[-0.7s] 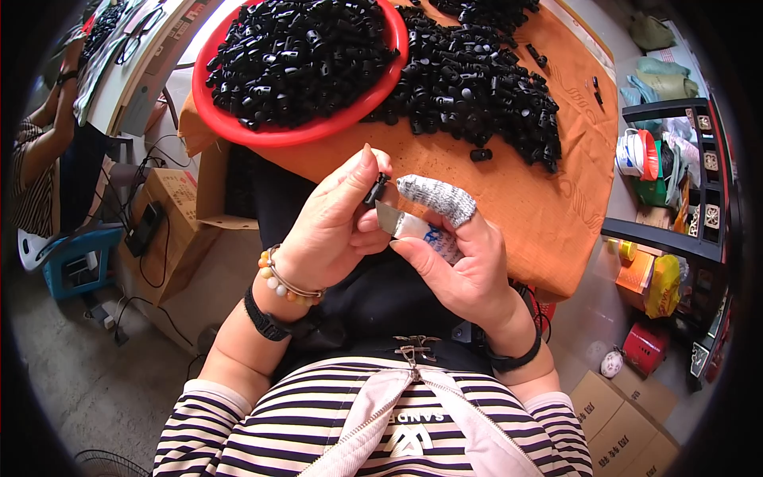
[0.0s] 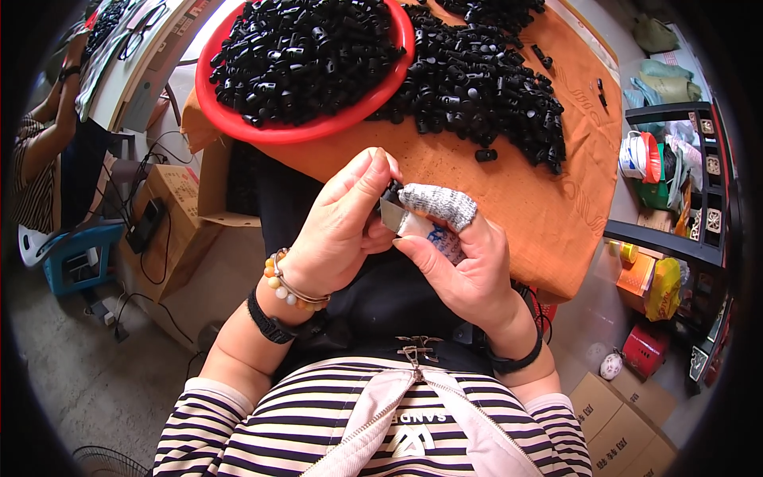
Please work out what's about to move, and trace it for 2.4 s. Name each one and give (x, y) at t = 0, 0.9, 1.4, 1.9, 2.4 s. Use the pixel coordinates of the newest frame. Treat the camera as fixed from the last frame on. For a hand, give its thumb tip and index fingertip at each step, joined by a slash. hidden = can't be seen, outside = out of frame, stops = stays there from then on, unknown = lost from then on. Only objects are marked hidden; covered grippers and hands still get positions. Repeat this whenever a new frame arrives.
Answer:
small knife with tape-wrapped handle: (415, 225) (414, 225) (413, 227) (440, 208) (420, 187)
right hand: (406, 242)/(414, 196) (405, 243)/(407, 201) (405, 244)/(408, 200) (424, 226)/(428, 169) (403, 191)/(423, 137)

